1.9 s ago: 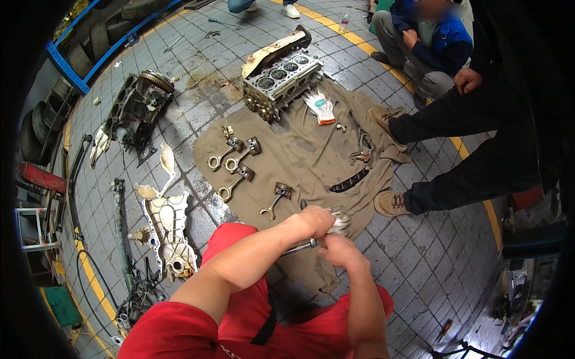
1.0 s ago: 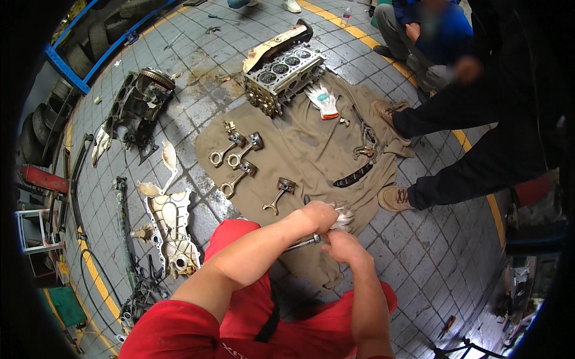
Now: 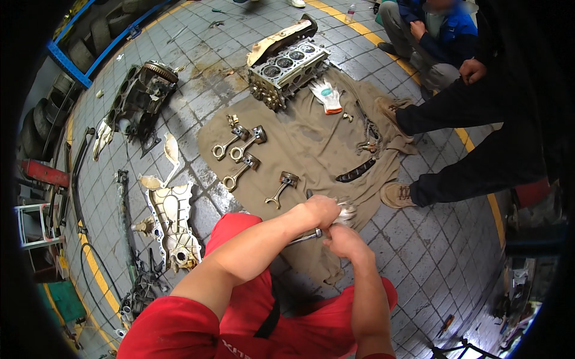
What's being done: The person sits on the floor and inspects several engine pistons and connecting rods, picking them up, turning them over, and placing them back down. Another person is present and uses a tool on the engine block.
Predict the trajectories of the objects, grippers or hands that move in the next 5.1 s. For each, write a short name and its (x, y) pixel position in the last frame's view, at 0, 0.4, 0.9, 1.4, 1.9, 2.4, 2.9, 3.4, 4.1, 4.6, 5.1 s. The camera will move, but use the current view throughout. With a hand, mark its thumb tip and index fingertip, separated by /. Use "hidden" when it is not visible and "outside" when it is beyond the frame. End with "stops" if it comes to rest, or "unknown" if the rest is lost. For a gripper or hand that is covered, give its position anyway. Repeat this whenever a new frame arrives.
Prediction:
left hand: (324, 222)/(327, 217) (325, 231)/(327, 217) (322, 223)/(325, 214) (327, 215)/(329, 209) (329, 183)/(330, 171) (316, 162)/(312, 150) (287, 92)/(272, 84) (299, 89)/(276, 83) (294, 88)/(274, 85) (296, 85)/(279, 84) (284, 92)/(269, 83)
right hand: (325, 242)/(329, 235) (326, 243)/(328, 234) (324, 237)/(326, 229) (326, 221)/(329, 216) (322, 199)/(330, 195) (312, 187)/(323, 188) (304, 188)/(322, 192) (303, 188)/(322, 191) stops

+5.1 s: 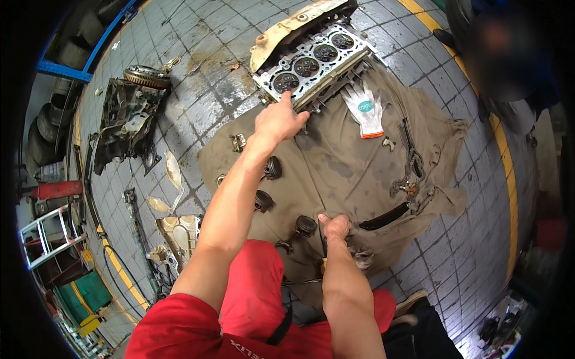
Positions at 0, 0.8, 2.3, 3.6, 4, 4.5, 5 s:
white work gloves with yellow cuffs: (358, 260) (358, 260) (358, 260) (358, 260) (348, 259) (347, 257) (377, 248)
left hand: (305, 116)/(285, 94) (264, 109)/(281, 88) (281, 115)/(289, 93) (311, 258)/(310, 252) (321, 266)/(325, 254) (328, 259)/(326, 254) (372, 281)/(365, 289)
right hand: (320, 217)/(340, 220) (319, 217)/(339, 220) (319, 217)/(340, 219) (351, 247)/(361, 236) (359, 297)/(366, 292) (356, 281)/(362, 274) (387, 263)/(372, 264)

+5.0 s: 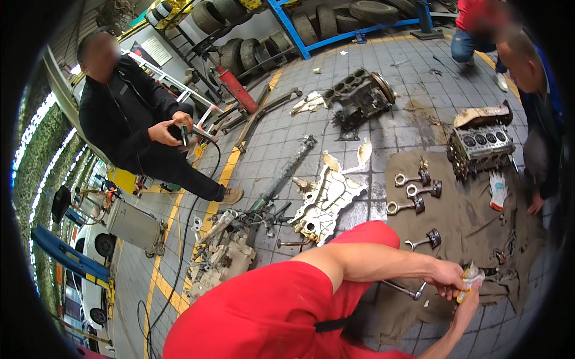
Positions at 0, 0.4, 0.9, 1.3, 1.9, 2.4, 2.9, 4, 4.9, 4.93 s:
left hand: (465, 288)/(456, 296) (463, 291)/(461, 295) (464, 286)/(464, 276) (462, 286)/(458, 275) (460, 286)/(462, 272) (459, 286)/(459, 273) (457, 289)/(458, 276) stops
right hand: (478, 283)/(463, 288) (468, 290)/(465, 295) (473, 285)/(463, 294) (470, 287)/(468, 292) (470, 285)/(463, 299) (467, 287)/(462, 298) (466, 289)/(461, 300) stops

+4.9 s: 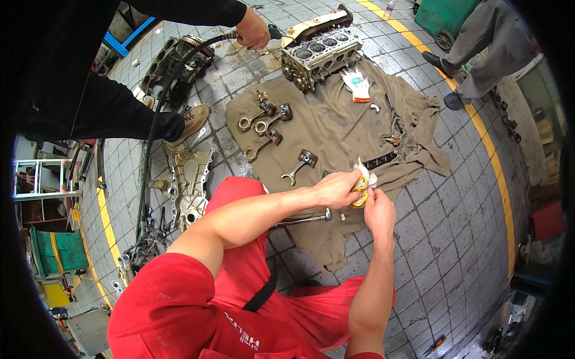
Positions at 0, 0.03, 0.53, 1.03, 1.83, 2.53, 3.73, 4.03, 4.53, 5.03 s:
left hand: (359, 194)/(356, 181) (359, 194)/(356, 181) (358, 195)/(356, 182) (356, 198)/(351, 185) (353, 200)/(348, 186) (352, 201)/(353, 184) (350, 202)/(350, 188) stops
right hand: (370, 189)/(372, 200) (370, 189)/(372, 200) (370, 190)/(372, 201) (366, 193)/(370, 202) (365, 196)/(369, 202) (365, 198)/(368, 202) stops

